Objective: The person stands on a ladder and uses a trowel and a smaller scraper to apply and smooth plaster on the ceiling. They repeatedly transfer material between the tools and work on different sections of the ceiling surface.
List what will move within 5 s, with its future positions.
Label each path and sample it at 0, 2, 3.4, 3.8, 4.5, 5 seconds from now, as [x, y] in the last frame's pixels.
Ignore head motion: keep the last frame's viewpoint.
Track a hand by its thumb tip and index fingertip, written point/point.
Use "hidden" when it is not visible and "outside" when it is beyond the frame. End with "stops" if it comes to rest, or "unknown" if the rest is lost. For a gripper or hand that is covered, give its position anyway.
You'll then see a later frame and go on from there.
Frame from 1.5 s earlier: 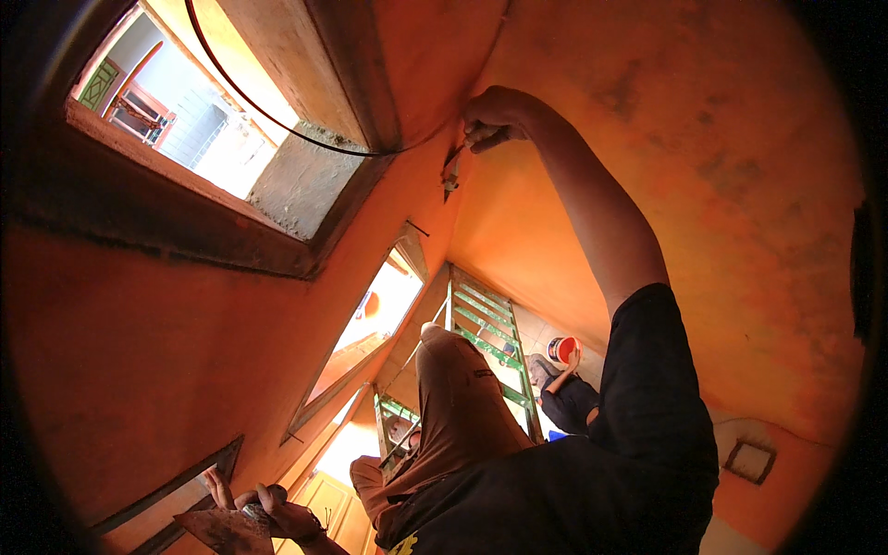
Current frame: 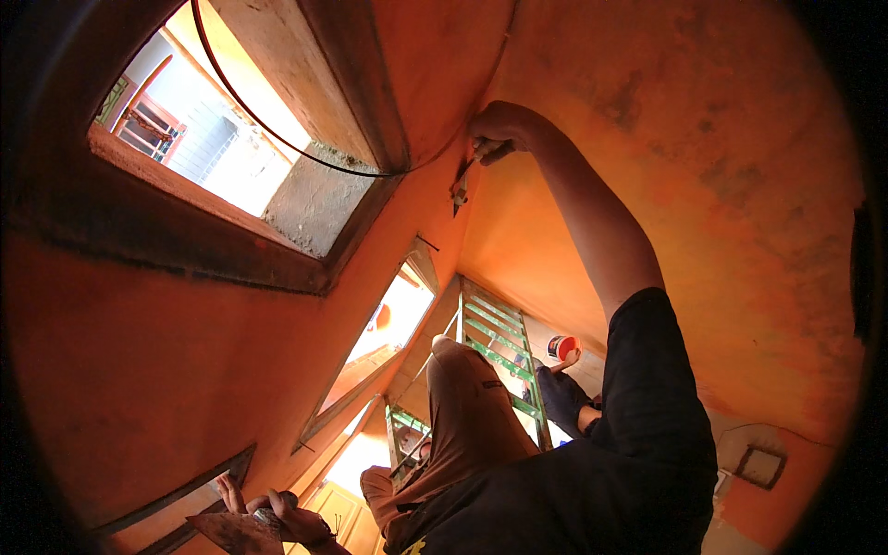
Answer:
wide putty knife with dark handle: [250, 530] [243, 496] [263, 489] [259, 488] stops
narrow scraper with plaster-stained handle: [463, 172] [434, 390] outside outside outside [481, 10]
left hand: [265, 492]/[271, 496] [266, 485]/[246, 477] [272, 484]/[236, 464] stops
right hand: [470, 135]/[475, 143] [456, 383]/[430, 380] outside [349, 20]/[375, 21] [446, 16]/outside [471, 152]/[464, 29]

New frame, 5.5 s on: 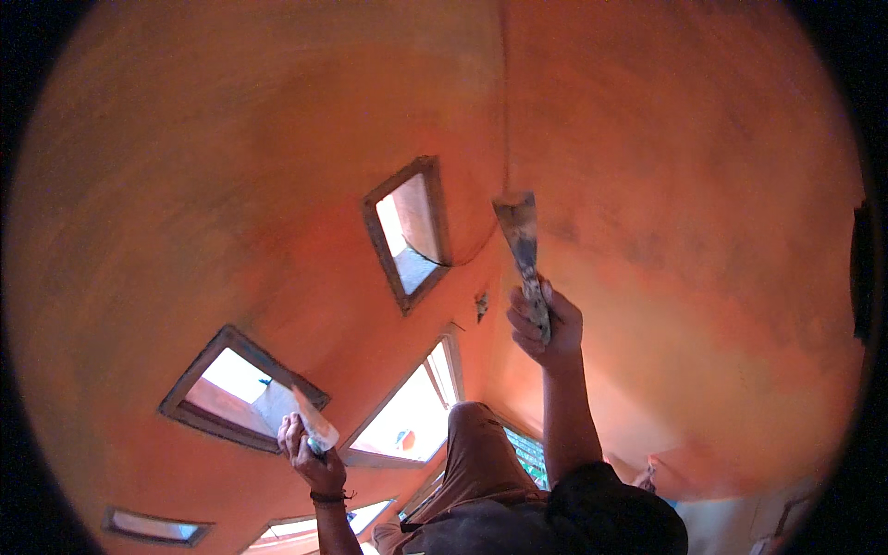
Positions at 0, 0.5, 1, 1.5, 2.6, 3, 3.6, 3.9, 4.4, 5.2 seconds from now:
wide putty knife with dark handle: [314, 423] [353, 446] [396, 452] [399, 439] [423, 451] [403, 454] [393, 464] [396, 467] [377, 475] [348, 505]
narrow scraper with plaster-stained handle: [526, 261] [456, 408] [457, 392] [459, 408] [461, 453] [440, 446] [433, 432] [454, 456] [428, 442] [392, 469]
left hand: [325, 435]/[307, 423] [360, 458]/[352, 461] [417, 488]/[401, 483] [422, 475]/[400, 466] [435, 483]/[422, 473] [423, 489]/[409, 479] [415, 497]/[399, 482] [419, 502]/[403, 486] [406, 509]/[384, 493] [379, 537]/[366, 529]
right hand: [548, 283]/[513, 270] [462, 424]/[463, 430] [465, 425]/[468, 411] [464, 460]/[469, 454] [466, 473]/[476, 466] [468, 467]/[477, 468] [450, 471]/[462, 469] [460, 478]/[474, 475] [442, 477]/[459, 478] [417, 493]/[420, 494]

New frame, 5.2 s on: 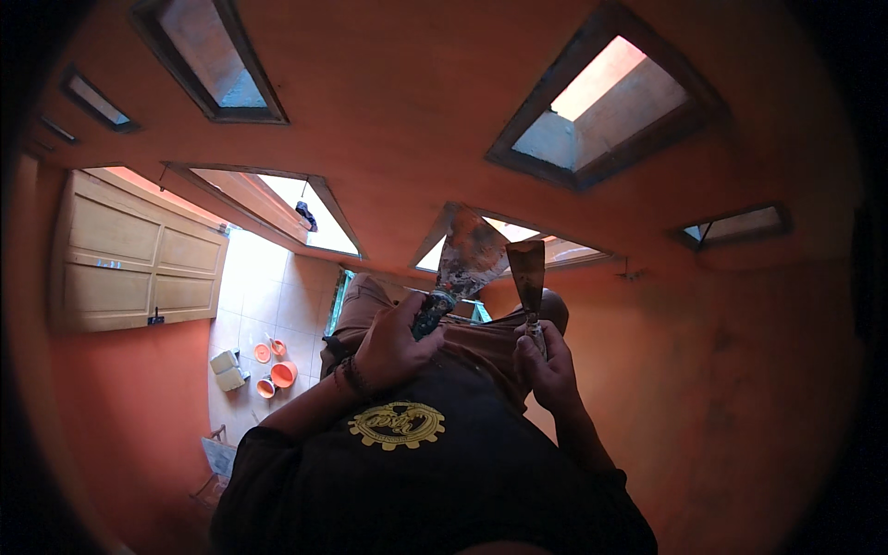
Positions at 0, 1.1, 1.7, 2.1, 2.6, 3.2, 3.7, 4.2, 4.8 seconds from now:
wide putty knife with dark handle: [458, 271] [464, 271] [476, 281] [474, 277] [478, 279] [471, 298] [470, 294] [467, 300] [453, 281]
narrow scraper with plaster-stained handle: [530, 294] [539, 299] [515, 287] [507, 277] [520, 264] [551, 305] [551, 304] [548, 301] [586, 284]
left hand: [445, 328]/[433, 305] [435, 332]/[435, 301] [454, 335]/[450, 307] [457, 333]/[451, 300] [453, 337]/[452, 302] [436, 355]/[434, 331] [437, 354]/[432, 329] [432, 359]/[428, 335] [423, 345]/[418, 320]
right hand: [524, 336]/[514, 335] [562, 326]/[545, 330] [533, 322]/[517, 328] [523, 318]/[517, 346] [538, 302]/[523, 320] [574, 318]/[576, 302] [571, 323]/[577, 308] [572, 318]/[577, 306] [596, 313]/[582, 305]

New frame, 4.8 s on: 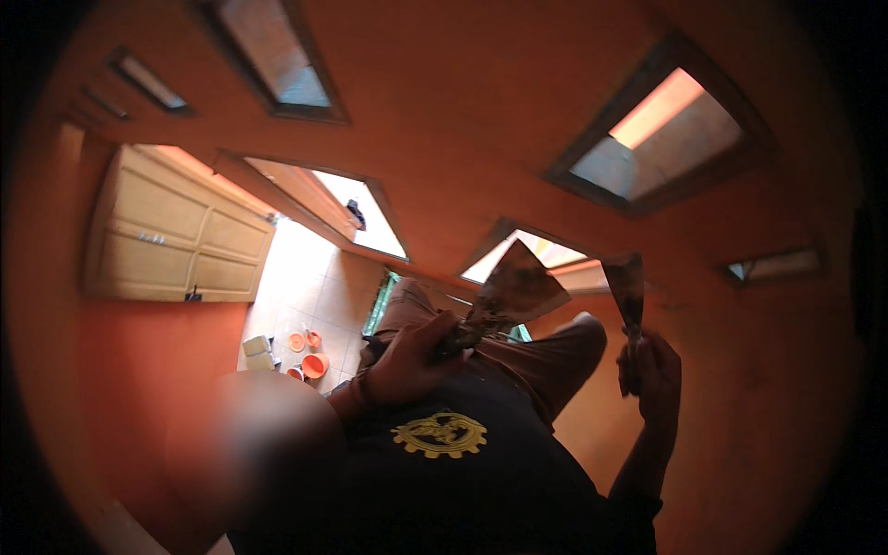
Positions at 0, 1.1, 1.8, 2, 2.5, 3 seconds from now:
wide putty knife with dark handle: [502, 297] [385, 265] [390, 283] [363, 266] [351, 247] [372, 260]
narrow scraper with plaster-stained handle: [630, 312] [478, 276] [465, 267] [466, 256] [421, 200] [411, 134]
left hand: [465, 357]/[463, 332] [373, 300]/[363, 281] [360, 292]/[353, 280] [357, 290]/[347, 279] [371, 282]/[360, 271] [389, 293]/[380, 284]
right hand: [636, 342]/[623, 333] [526, 299]/[498, 306] [519, 293]/[488, 300] [517, 280]/[484, 283] [453, 225]/[448, 221] [436, 148]/[437, 162]

